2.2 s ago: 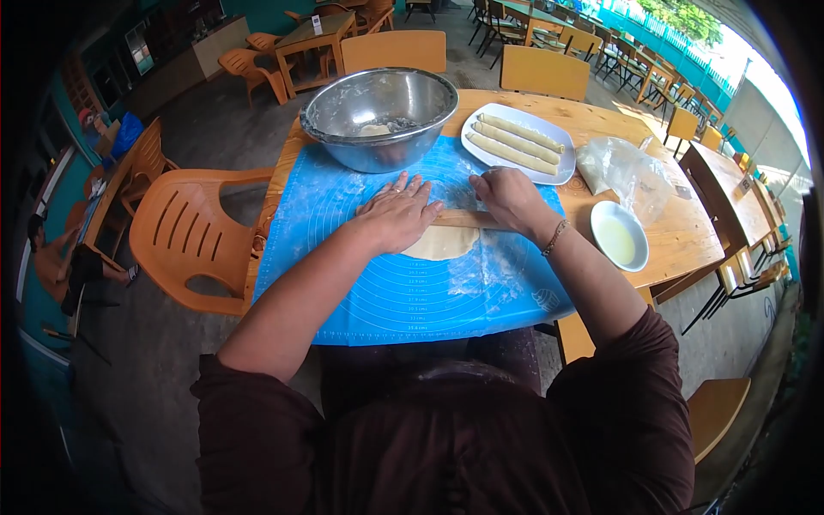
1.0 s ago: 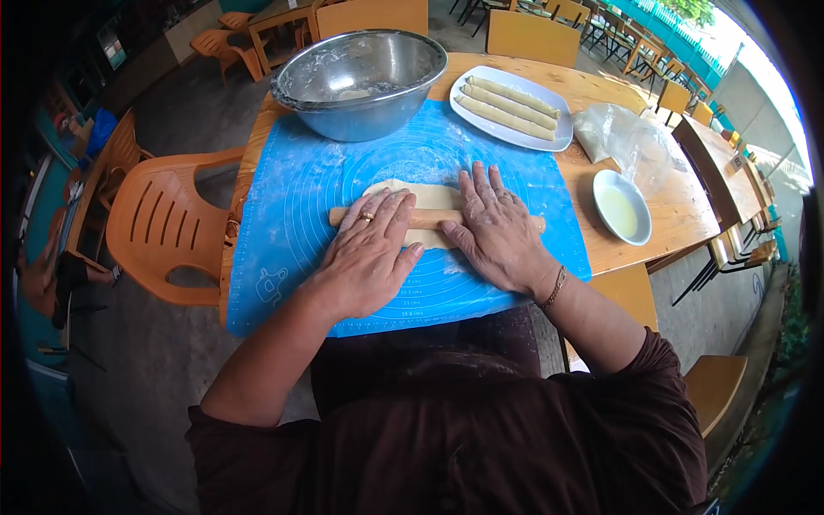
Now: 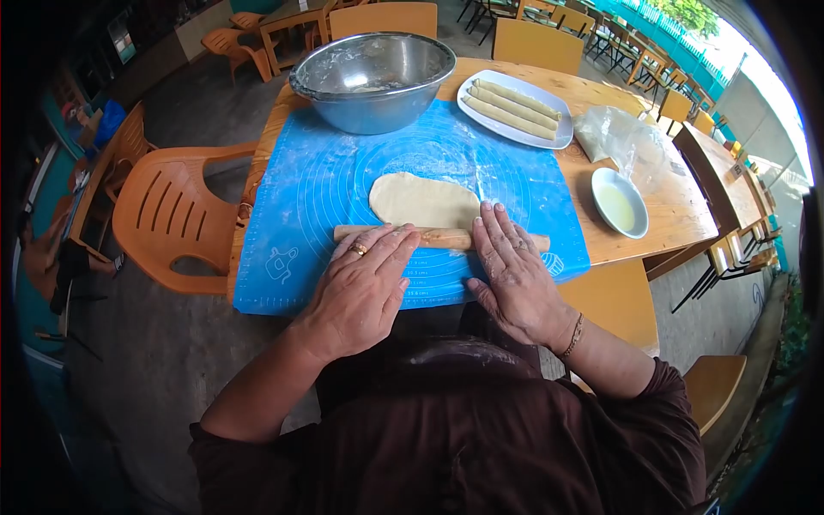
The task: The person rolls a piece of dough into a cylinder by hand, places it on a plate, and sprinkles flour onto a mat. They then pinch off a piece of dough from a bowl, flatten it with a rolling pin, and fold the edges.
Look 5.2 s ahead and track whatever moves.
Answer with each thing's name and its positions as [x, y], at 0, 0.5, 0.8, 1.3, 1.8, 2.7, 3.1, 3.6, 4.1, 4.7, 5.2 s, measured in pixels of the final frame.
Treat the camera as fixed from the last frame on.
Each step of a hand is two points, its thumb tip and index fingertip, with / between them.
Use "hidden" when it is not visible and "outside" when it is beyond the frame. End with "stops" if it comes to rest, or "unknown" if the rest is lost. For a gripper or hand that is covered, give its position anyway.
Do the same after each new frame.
wooden rolling pin: [442, 238] [441, 236] [420, 184] [419, 186] [416, 201] [400, 228] [390, 243] [390, 258] [417, 268] [435, 227] [427, 206]
flat sheet of dough: [429, 207] [430, 207] [429, 212] [431, 213] [425, 216] [414, 218] [409, 222] [412, 225] [419, 221] stops
left hand: [401, 281]/[409, 232] [385, 244]/[404, 217] [369, 189]/[382, 167] [393, 142]/[370, 135] [388, 171]/[365, 151] [364, 231]/[352, 197] [352, 267]/[345, 218] [344, 300]/[344, 246] [348, 275]/[360, 247] [396, 219]/[374, 171] [382, 170]/[359, 149]
right hand: [476, 284]/[482, 220] [511, 253]/[489, 221] [467, 187]/[452, 173] [440, 151]/[458, 139] [438, 179]/[454, 148] [427, 232]/[451, 180] [425, 271]/[447, 201] [444, 300]/[446, 232] [512, 291]/[487, 254] [479, 252]/[495, 199] [473, 200]/[494, 165]

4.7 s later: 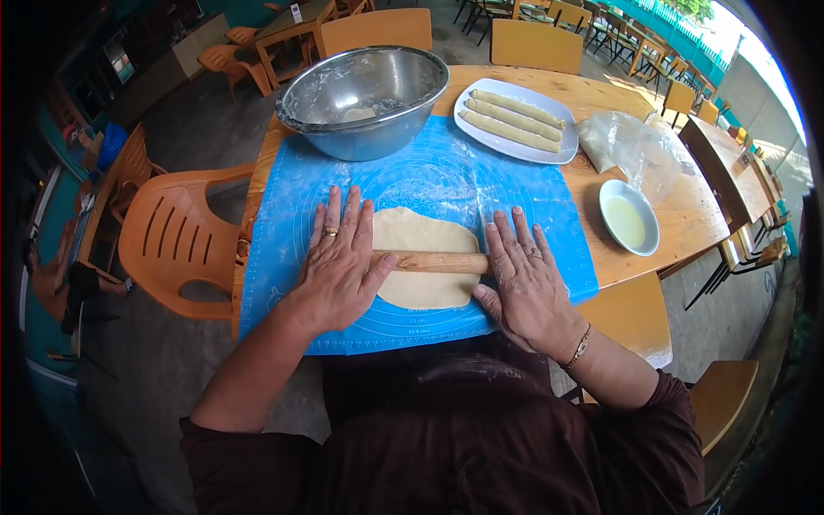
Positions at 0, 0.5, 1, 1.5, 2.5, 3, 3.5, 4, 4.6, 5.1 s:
wooden rolling pin: [433, 263] [426, 236] [428, 218] [433, 204] [434, 239] [425, 200] [417, 202] [458, 157] [465, 140] [458, 160]
left hand: [392, 257]/[367, 204] [377, 200]/[353, 177] [373, 180]/[359, 172] [372, 159]/[372, 169] unknown
right hand: [480, 287]/[495, 229] [472, 230]/[494, 188] [474, 202]/[487, 172] [481, 177]/[486, 147] [468, 255]/[491, 190] [458, 164]/[469, 128] [449, 207]/[453, 196] [494, 193]/[509, 185] [487, 193]/[489, 183] [491, 239]/[487, 223]

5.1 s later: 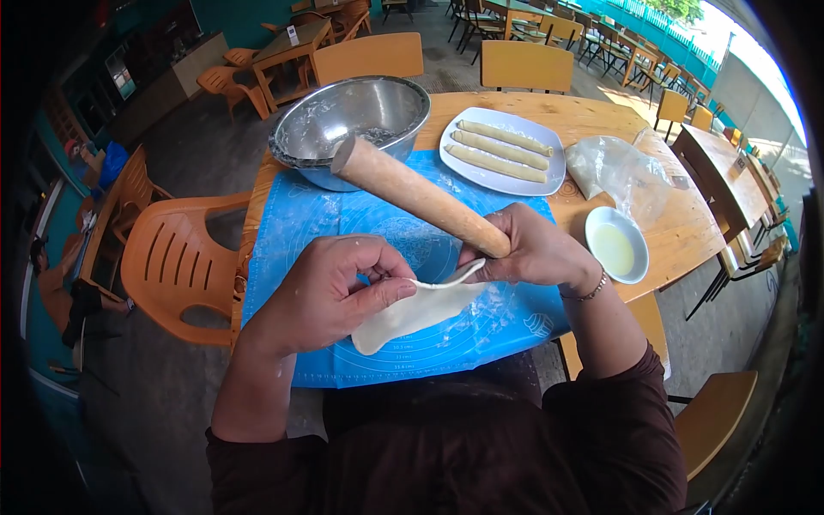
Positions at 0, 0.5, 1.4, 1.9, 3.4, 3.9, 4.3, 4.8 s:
wooden rolling pin: [435, 206] [414, 199] [405, 258] [415, 241] [480, 239] [436, 280] [440, 267] [453, 246]
flat sheet of dough: [415, 306] [414, 276] [414, 277] [419, 274] [417, 270] [415, 273] [418, 271] [420, 267]
left hand: [412, 290]/[405, 288] [357, 241]/[350, 229] [382, 231]/[359, 209] [381, 212]/[361, 206] [378, 239]/[366, 230] [415, 297]/[406, 241] [445, 280]/[425, 230] [461, 228]/[430, 201]
right hand: [468, 283]/[465, 266] [449, 231]/[457, 216] [439, 252]/[438, 224] [444, 218]/[453, 212] [528, 270]/[530, 253] [477, 302]/[463, 271] [470, 273]/[469, 241] [488, 234]/[500, 221]

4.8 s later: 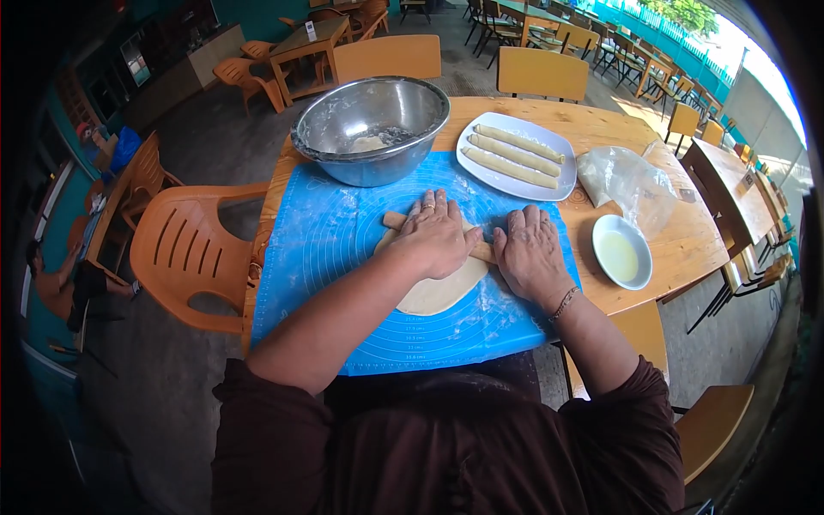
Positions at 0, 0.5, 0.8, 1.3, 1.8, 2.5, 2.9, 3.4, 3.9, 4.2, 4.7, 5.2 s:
wooden rolling pin: [466, 245] [475, 230] [469, 242] [431, 285] [403, 265] [389, 245] [413, 260] [418, 252] [418, 270] [421, 289] [424, 318] [427, 333]
flat sheet of dough: [433, 264] [434, 265] [434, 262] [431, 264] [425, 262] [422, 262] [416, 261] [425, 261] [420, 266] [422, 270] [426, 279] [427, 282]
left hand: [475, 227]/[445, 200] [479, 201]/[453, 189] [442, 241]/[431, 229] [395, 320]/[385, 292] [372, 254]/[337, 221] [338, 199]/[324, 191] [413, 287]/[374, 234] [407, 242]/[366, 202] [412, 268]/[380, 231] [420, 318]/[393, 269] [412, 369]/[408, 314] [403, 385]/[406, 340]
right hand: [500, 235]/[512, 223] [499, 210]/[512, 205] [512, 258]/[515, 246] [488, 281]/[474, 257] [425, 230]/[436, 191] [404, 206]/[417, 177] [429, 272]/[444, 210] [426, 225]/[437, 181] [441, 252]/[458, 209] [461, 295]/[470, 248] [483, 348]/[484, 295] [498, 364]/[491, 327]

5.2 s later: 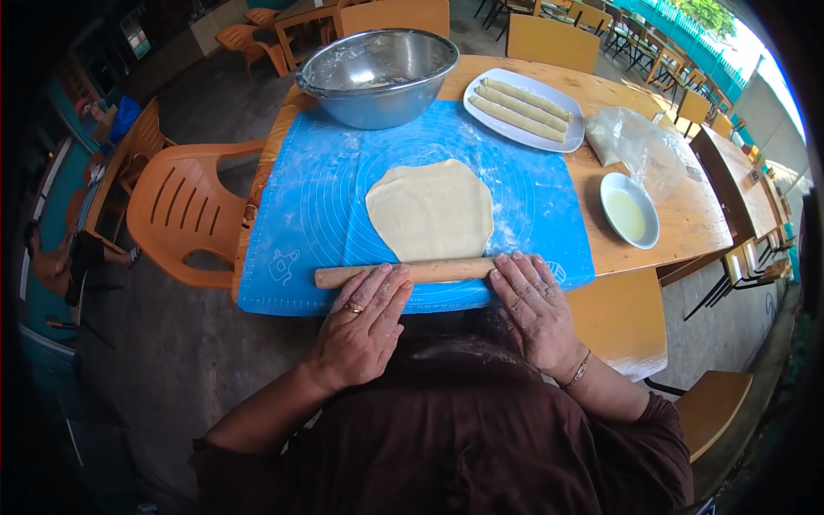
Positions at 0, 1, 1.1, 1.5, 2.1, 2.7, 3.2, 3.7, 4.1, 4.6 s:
wooden rolling pin: [429, 272] [411, 180] [414, 182] [414, 210] [412, 229] [408, 210] [404, 177] [402, 192] [402, 196] [407, 180]
left hand: [400, 331]/[406, 278] [377, 146]/[342, 129] [379, 151]/[347, 133] [403, 223]/[364, 175] [401, 263]/[366, 206] [391, 214]/[348, 177] [371, 146]/[328, 131] [383, 186]/[341, 156] [383, 197]/[346, 163] [392, 153]/[348, 132]
right hand: [502, 312]/[498, 268] [445, 140]/[456, 105] [444, 144]/[457, 109] [449, 212]/[464, 159] [461, 251]/[474, 193] [439, 198]/[458, 156] [422, 136]/[444, 102] [430, 168]/[448, 125] [433, 179]/[455, 136] [426, 156]/[451, 127]

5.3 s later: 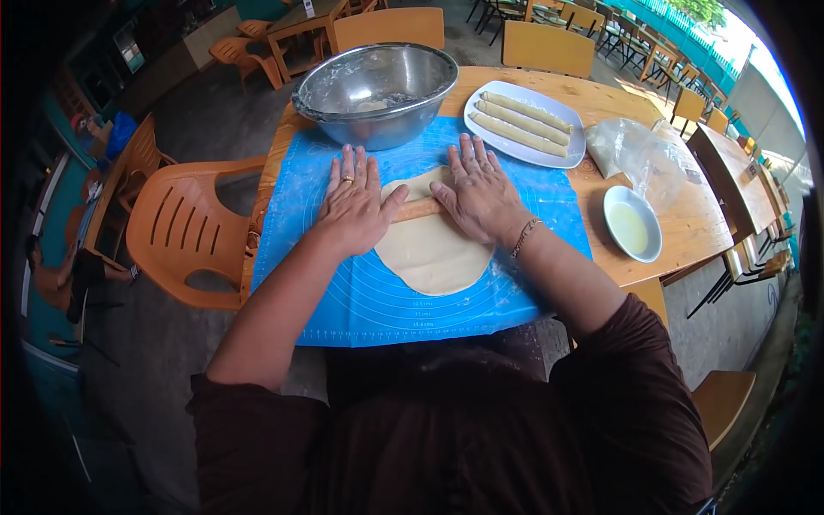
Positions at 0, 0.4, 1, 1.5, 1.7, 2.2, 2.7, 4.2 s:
wooden rolling pin: [415, 209] [425, 267] [428, 260] [423, 228] [427, 255] [427, 225] [430, 269] [428, 256]
left hand: [403, 193]/[365, 156] [424, 319]/[399, 249] [429, 309]/[405, 242] [405, 195]/[366, 169] [415, 251]/[389, 207] [417, 189]/[378, 159] [429, 277]/[397, 215] [416, 222]/[385, 184]
right hand: [435, 187]/[461, 147] [482, 312]/[496, 247] [481, 313]/[496, 249] [436, 194]/[462, 153] [454, 243]/[473, 197] [444, 187]/[476, 151] [464, 267]/[483, 213] [444, 215]/[467, 177]

